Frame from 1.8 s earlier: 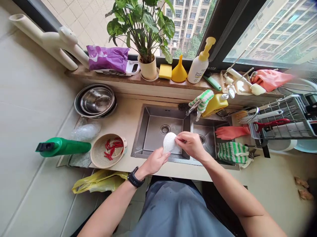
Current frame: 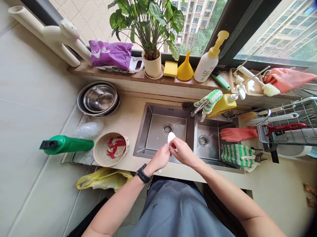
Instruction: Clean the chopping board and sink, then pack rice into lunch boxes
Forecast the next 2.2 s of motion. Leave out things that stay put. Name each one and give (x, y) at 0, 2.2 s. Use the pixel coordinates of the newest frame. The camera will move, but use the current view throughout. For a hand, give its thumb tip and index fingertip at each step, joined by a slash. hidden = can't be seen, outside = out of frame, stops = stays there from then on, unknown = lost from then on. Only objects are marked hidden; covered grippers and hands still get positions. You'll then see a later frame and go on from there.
white rice paddle: (170, 141) (179, 128)
left hand: (172, 148)/(171, 152) (181, 123)/(182, 124)
right hand: (170, 146)/(170, 148) (184, 124)/(185, 120)

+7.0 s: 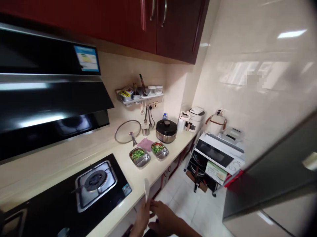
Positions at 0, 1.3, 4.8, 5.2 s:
white rice paddle: (147, 192) (170, 141) (176, 143) (178, 142)
black rice cooker lid: (166, 127) (172, 122) (187, 137) (187, 137)
left hand: (152, 197)/(155, 202) (175, 140)/(175, 147) (179, 145)/(179, 146) (182, 143)/(181, 144)
right hand: (151, 219)/(148, 207) (167, 125)/(166, 124) (189, 146)/(188, 146) (181, 143)/(180, 148)

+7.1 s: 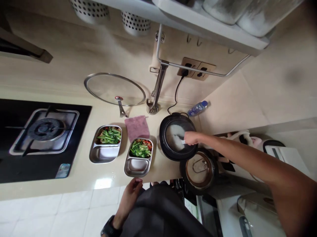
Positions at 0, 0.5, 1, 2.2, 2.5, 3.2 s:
white rice paddle: (180, 142) (178, 139) (186, 137) (181, 151) (176, 156) (166, 169)
steel lunch box with vegetables: (139, 157) (139, 157) hidden (156, 155) (162, 159) (158, 160)
left hand: (144, 180)/(142, 182) (130, 173)/(126, 173) unknown
right hand: (187, 144)/(189, 146) (181, 142)/(185, 144) (189, 141)/(194, 141) (193, 159)/(197, 159) unknown

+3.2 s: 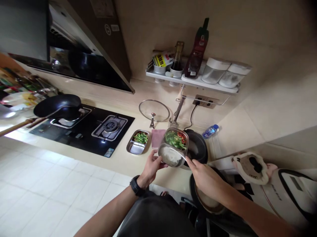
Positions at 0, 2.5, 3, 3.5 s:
white rice paddle: (177, 155) (188, 145) (194, 143) hidden
steel lunch box with vegetables: (173, 147) (155, 162) (161, 150) (182, 146)
left hand: (167, 155)/(162, 151) (149, 172)/(147, 168) (153, 163)/(150, 153) (173, 158)/(173, 144)
right hand: (197, 174)/(182, 159) (189, 147)/(193, 148) (200, 146)/(198, 148) unknown

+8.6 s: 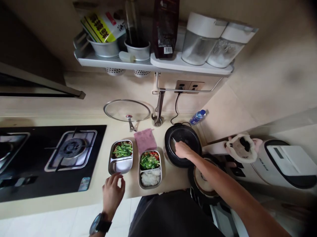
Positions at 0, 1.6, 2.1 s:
left hand: (122, 178)/(123, 177) (117, 172)/(117, 171) unknown
right hand: (178, 151)/(177, 149) (181, 148)/(184, 147) (182, 145)/(184, 145)

